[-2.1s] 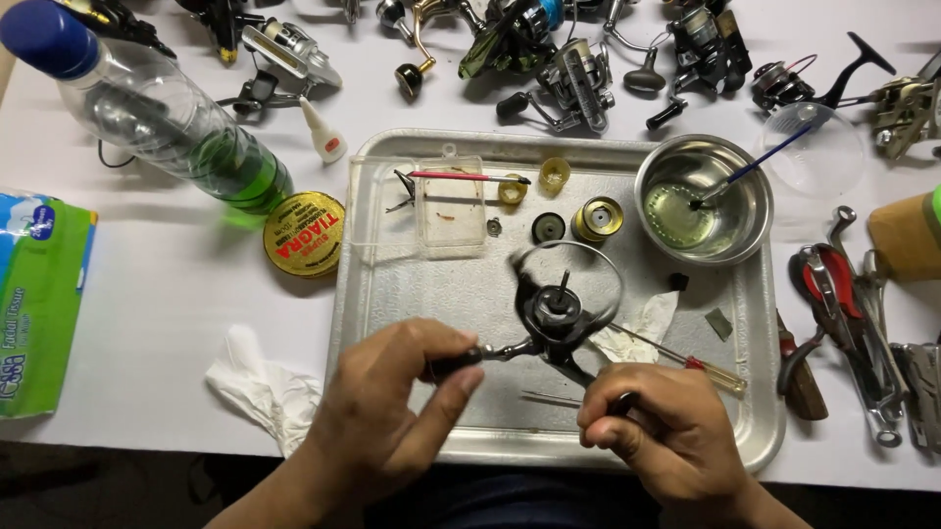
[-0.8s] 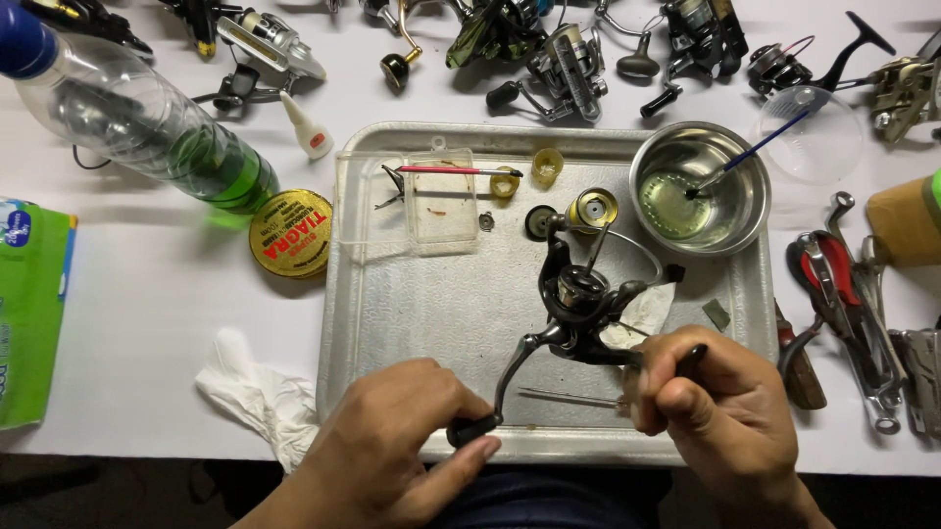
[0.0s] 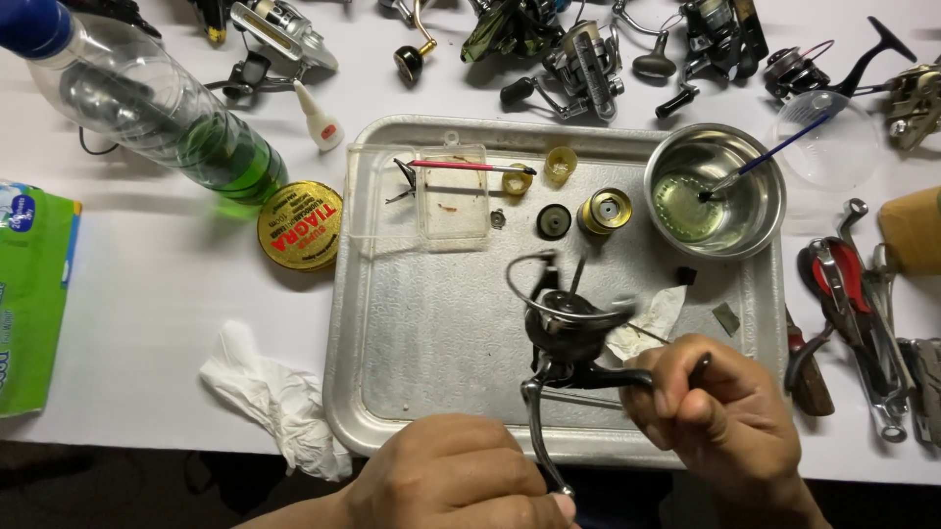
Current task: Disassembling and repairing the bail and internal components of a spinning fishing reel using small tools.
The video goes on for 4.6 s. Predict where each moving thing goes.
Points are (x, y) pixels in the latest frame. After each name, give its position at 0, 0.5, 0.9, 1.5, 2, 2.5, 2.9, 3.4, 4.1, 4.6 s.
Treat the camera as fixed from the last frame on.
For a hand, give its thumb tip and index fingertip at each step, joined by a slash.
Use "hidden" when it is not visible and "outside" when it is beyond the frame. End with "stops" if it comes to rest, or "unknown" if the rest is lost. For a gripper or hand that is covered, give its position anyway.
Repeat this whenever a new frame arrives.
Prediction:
black spinning fishing reel: (566, 338) (551, 340) (581, 307) (566, 318) (552, 320) (564, 313) (553, 330) (543, 329) (569, 365) (569, 365)
left hand: (561, 516)/(568, 505) (457, 330)/(432, 336) (505, 429)/(492, 419) (455, 336)/(437, 333) (471, 348)/(447, 335) (516, 450)/(497, 431) (424, 335)/(473, 250) (534, 362)/(519, 301) (547, 393)/(545, 330) (551, 395)/(535, 350)
right hand: (693, 404)/(669, 411) (665, 412)/(645, 418) (671, 385)/(656, 384) (628, 423)/(620, 428) (598, 426)/(594, 427) (611, 421)/(603, 420) (621, 432)/(612, 433) (628, 450)/(590, 421) (584, 423)/(597, 341) (581, 416)/(608, 350)

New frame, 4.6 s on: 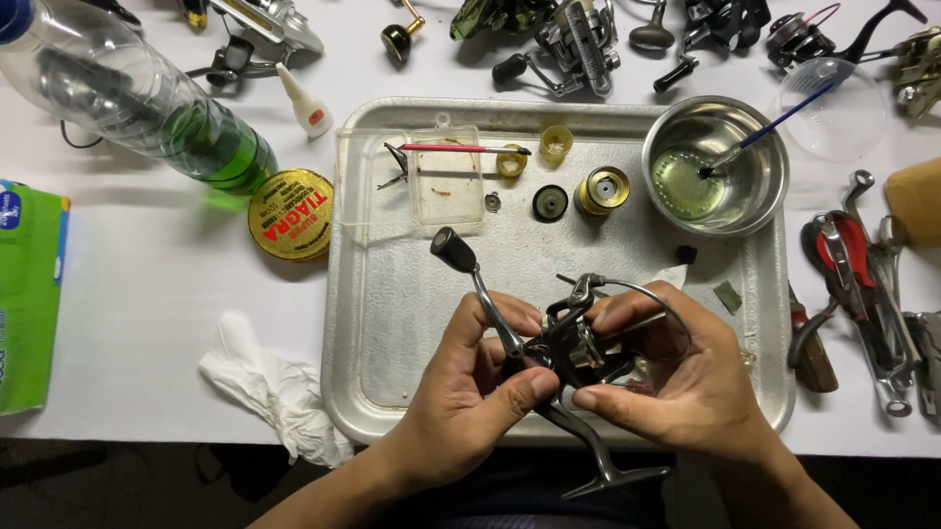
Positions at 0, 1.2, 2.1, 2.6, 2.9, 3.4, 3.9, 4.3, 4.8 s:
black spinning fishing reel: (566, 348) (577, 353) (578, 364) (579, 366) (577, 362) (553, 329) (537, 305) (592, 306) (607, 281)
left hand: (548, 379)/(531, 334) (562, 381)/(543, 350) (547, 388)/(533, 367) (547, 388)/(532, 369) (547, 382)/(529, 364) (534, 363)/(514, 342) (516, 338)/(492, 320) (442, 310)/(354, 233) (503, 386)/(500, 367)
right hand: (580, 399)/(607, 332) (581, 402)/(603, 324) (566, 423)/(621, 332) (570, 427)/(609, 339) (572, 425)/(607, 337) (635, 350)/(669, 313) (654, 436)/(637, 359) (680, 422)/(648, 420) (655, 391)/(627, 392)

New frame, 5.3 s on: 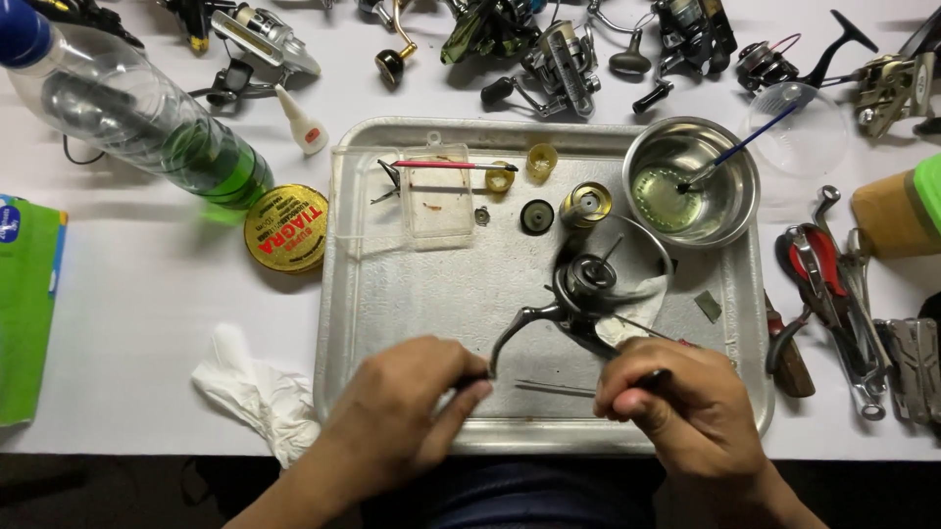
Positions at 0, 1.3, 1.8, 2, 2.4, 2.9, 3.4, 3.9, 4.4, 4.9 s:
black spinning fishing reel: (585, 291) (549, 332) (545, 308) (572, 272) (563, 231) (497, 270) (484, 253) (485, 274) (468, 274) (471, 288)
long screwdriver with red and clear yellow handle: (669, 338) (669, 338) (669, 338) (669, 338) (669, 338) (669, 338) (666, 338) (650, 333) (671, 335) (826, 320)
left hand: (487, 389)/(478, 382) (458, 354)/(449, 347) (408, 326)/(440, 303) (429, 263)/(447, 235) (502, 256)/(503, 188) (506, 316)/(502, 245) (496, 278)/(488, 239) (497, 300)/(485, 263) (485, 302)/(478, 258) (480, 316)/(482, 272)
right hand: (623, 398)/(604, 404) (604, 444)/(594, 451) (606, 425)/(588, 424) (655, 377)/(627, 384) (619, 355)/(599, 355) (523, 382)/(524, 381) (681, 348)/(684, 321) (659, 350)/(663, 334) (687, 353)/(688, 335) (883, 338)/(854, 318)

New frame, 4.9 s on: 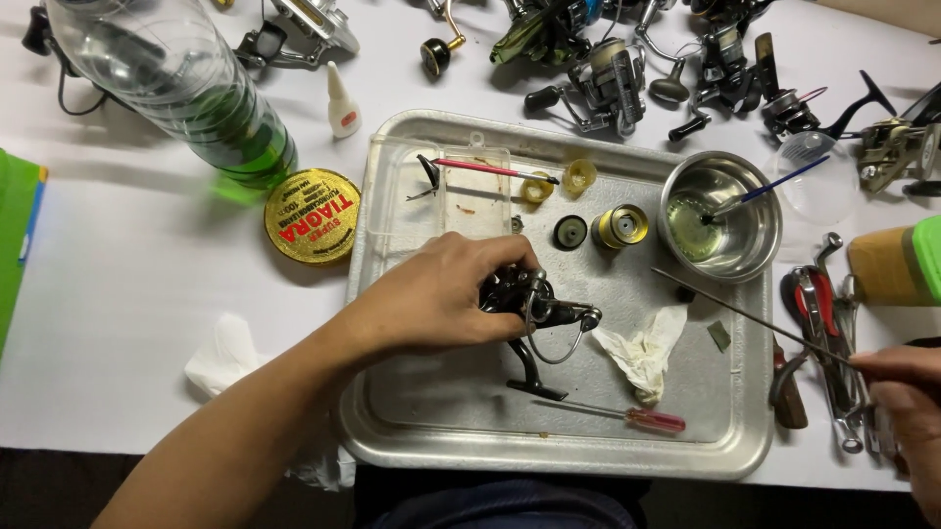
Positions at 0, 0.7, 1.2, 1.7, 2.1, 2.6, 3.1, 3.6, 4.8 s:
black spinning fishing reel: (518, 298) (507, 306) (499, 311) (496, 304) (499, 306) (503, 305) stops
long screwdriver with red and clear yellow handle: (841, 359) (807, 335) (765, 350) (692, 332) (696, 325) (697, 323) (698, 309) (706, 307) (696, 324)
left hand: (525, 328)/(529, 283) (504, 332)/(511, 289) (494, 335)/(493, 283) (495, 337)/(490, 283) (500, 332)/(499, 296) (503, 334)/(493, 302) stops
right hand: (893, 380)/(862, 359) (848, 355)/(828, 329) (807, 360)/(783, 345) (713, 337)/(698, 326) (709, 339)/(700, 320) (702, 340)/(708, 332) (703, 317)/(729, 309) (701, 317)/(738, 298) (701, 326)/(703, 320)

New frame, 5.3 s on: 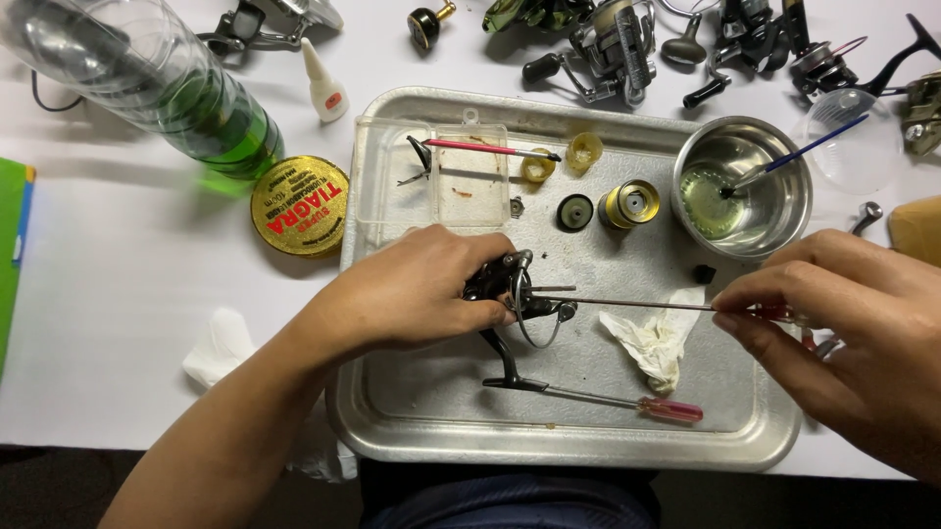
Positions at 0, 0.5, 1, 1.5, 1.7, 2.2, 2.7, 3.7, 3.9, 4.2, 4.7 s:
long screwdriver with red and clear yellow handle: (712, 309) (713, 314) (713, 309) (721, 294) (719, 296) (713, 299) (717, 304) (611, 299) stops
right hand: (717, 311)/(720, 304) (714, 327)/(731, 321) (725, 317)/(730, 301) (740, 294)/(735, 306) (726, 307)/(738, 287) (716, 310)/(722, 291) (732, 302)/(736, 310) (565, 313)/(571, 290) (532, 304)/(541, 281) (520, 301)/(546, 278) (543, 299)/(549, 277)

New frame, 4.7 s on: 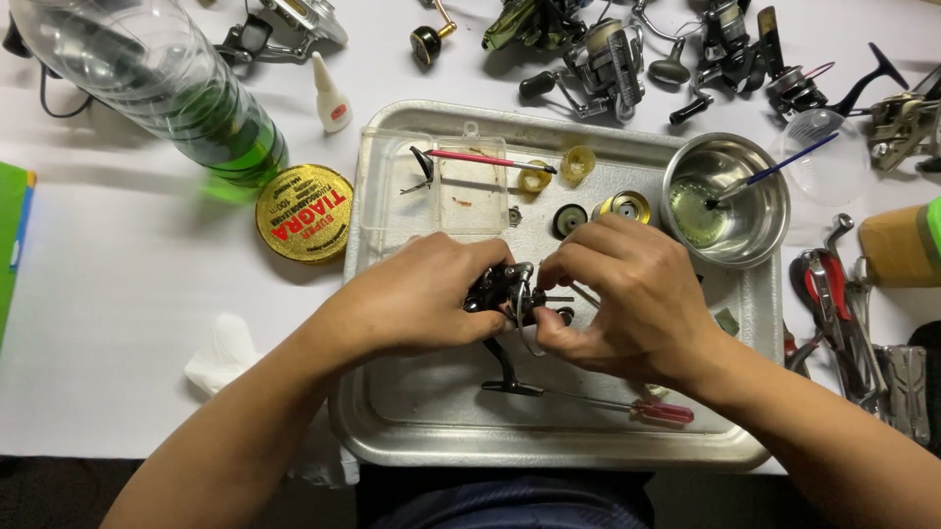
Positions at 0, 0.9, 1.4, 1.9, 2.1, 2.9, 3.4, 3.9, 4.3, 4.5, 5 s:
black spinning fishing reel: (500, 294) (506, 288) (527, 268) (646, 258) (662, 255) (617, 306) (616, 306) (597, 324) (573, 346) (570, 349) (564, 359)
small black rotor nut retainer: (537, 295) (580, 272) hidden hidden hidden (583, 267) stops
left hand: (497, 322)/(493, 286) (505, 315)/(500, 283) (536, 296)/(541, 256) (536, 323)/(514, 287) (549, 342)/(524, 321) (491, 305)/(469, 296) (546, 396)/(534, 374) (487, 315)/(476, 314) (551, 395)/(561, 301) (573, 402)/(584, 313) (574, 411)/(579, 315)
right hand: (545, 304)/(550, 283) (585, 281)/(597, 266) (650, 389)/(583, 347) (676, 382)/(655, 370) (690, 368)/(664, 366) (672, 439)/(645, 434) (639, 428)/(620, 421) (651, 457)/(629, 450) (652, 477)/(632, 476) (644, 482)/(627, 480) (644, 399)/(659, 355)

